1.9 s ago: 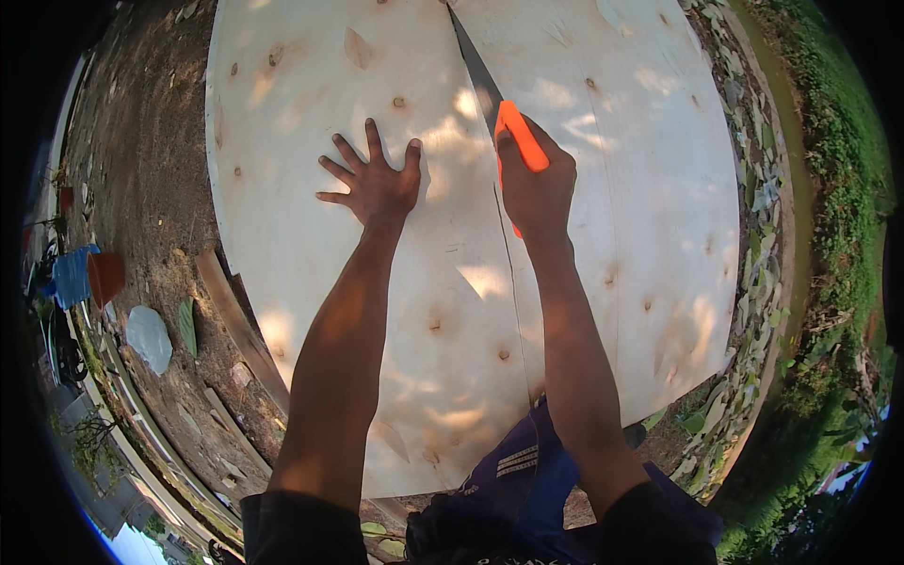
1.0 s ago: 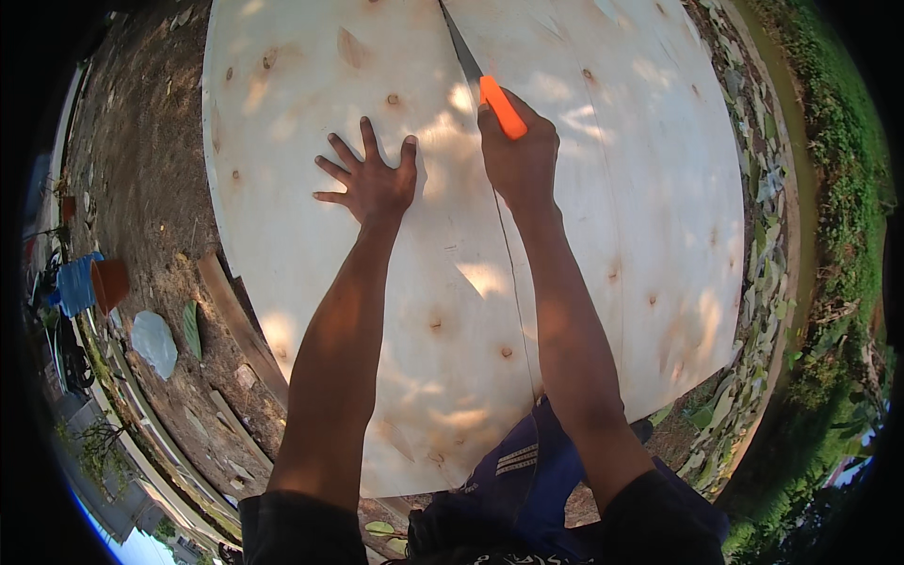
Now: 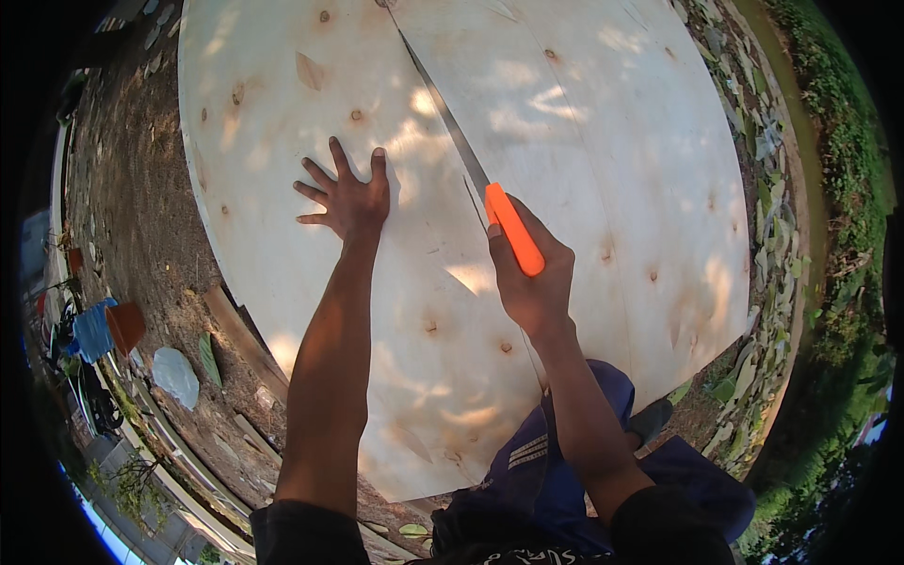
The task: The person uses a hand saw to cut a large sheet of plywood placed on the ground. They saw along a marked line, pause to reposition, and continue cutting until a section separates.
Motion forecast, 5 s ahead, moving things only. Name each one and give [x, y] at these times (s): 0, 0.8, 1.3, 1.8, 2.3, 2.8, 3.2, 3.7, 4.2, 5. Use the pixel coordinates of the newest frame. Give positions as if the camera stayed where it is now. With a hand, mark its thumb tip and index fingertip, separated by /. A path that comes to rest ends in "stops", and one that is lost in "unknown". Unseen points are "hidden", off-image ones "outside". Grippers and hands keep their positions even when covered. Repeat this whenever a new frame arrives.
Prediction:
hand saw with orange handle: [479, 175] [463, 99] [468, 147] [480, 174] [500, 224] [505, 220] [502, 227] [507, 224] [498, 206] [503, 232]
right hand: [491, 204]/[492, 177] [471, 146]/[470, 138] [488, 188]/[488, 166] [501, 221]/[501, 197] [515, 255]/[515, 224] [522, 271]/[521, 239] [515, 263]/[515, 228] [525, 266]/[525, 234] [516, 248]/[517, 214] [516, 278]/[519, 248]

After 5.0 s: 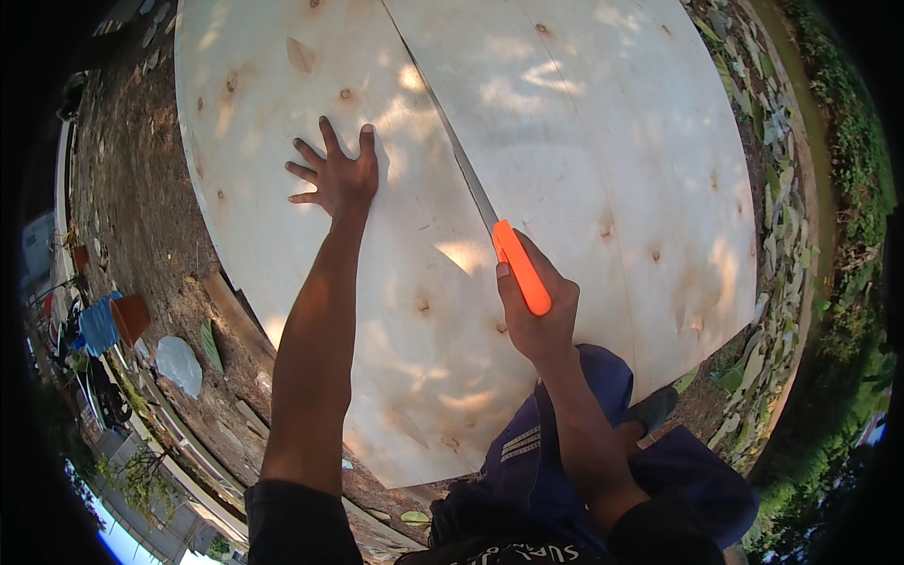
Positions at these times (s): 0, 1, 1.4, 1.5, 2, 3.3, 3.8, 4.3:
hand saw with orange handle: [484, 206] [490, 221] [496, 247] [472, 155] [470, 129] [475, 156] [489, 220] [507, 288]
right hand: [499, 254]/[502, 222] [504, 260]/[508, 225] [506, 289]/[513, 257] [487, 207]/[490, 179] [487, 202]/[488, 175] [498, 231]/[496, 207] [506, 284]/[510, 251] [517, 323]/[526, 288]

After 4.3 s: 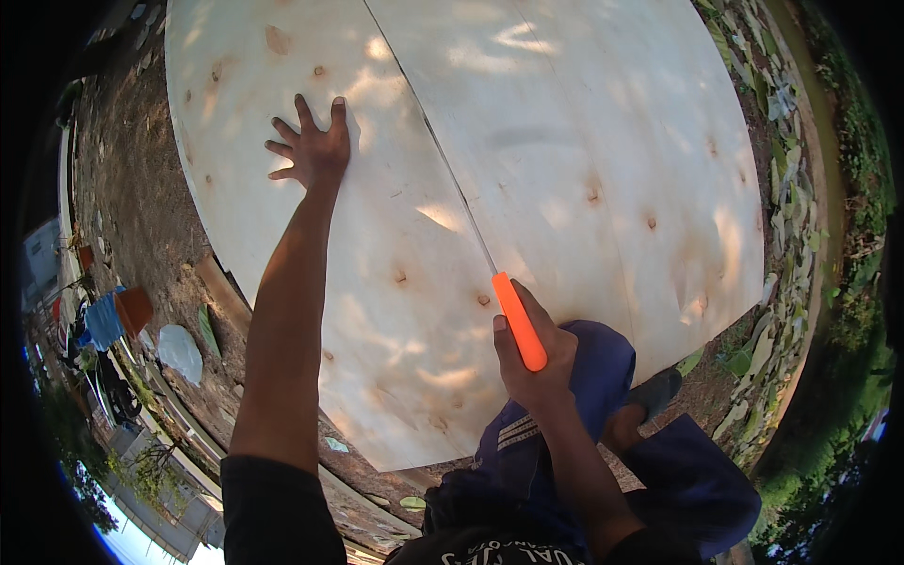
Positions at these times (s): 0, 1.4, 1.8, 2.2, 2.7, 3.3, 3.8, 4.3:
hand saw with orange handle: [484, 251] [461, 136] [458, 150] [494, 206] [656, 240] [596, 301] stops
long plywood section: [316, 216] [316, 216] [316, 216] [316, 216] [316, 216] [322, 206] [329, 212] [337, 322]
right hand: [490, 286]/[499, 248] [478, 211]/[479, 180] [474, 222]/[478, 189] [499, 276]/[510, 245] [625, 308]/[659, 271] [540, 322]/[555, 299] [494, 302]/[507, 292] [510, 349]/[529, 356]

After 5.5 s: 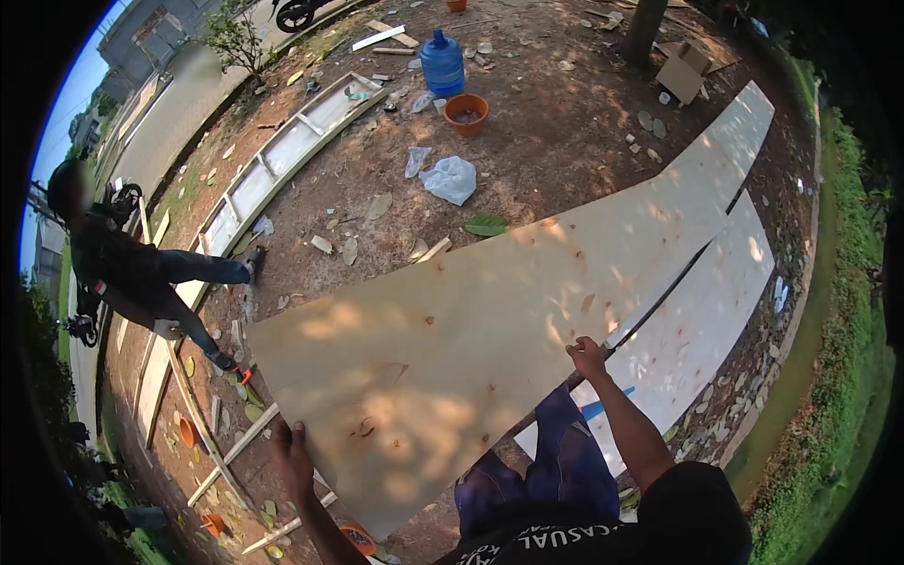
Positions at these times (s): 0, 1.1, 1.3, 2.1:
long plywood section: [494, 318] [489, 358] [498, 362] [514, 358]
left hand: [300, 421]/[302, 419] [335, 517]/[340, 515] [320, 527]/[329, 515] [488, 432]/[481, 425]
right hand: [561, 350]/[571, 342] [568, 241]/[561, 232] [592, 241]/[589, 231] [570, 383]/[571, 381]

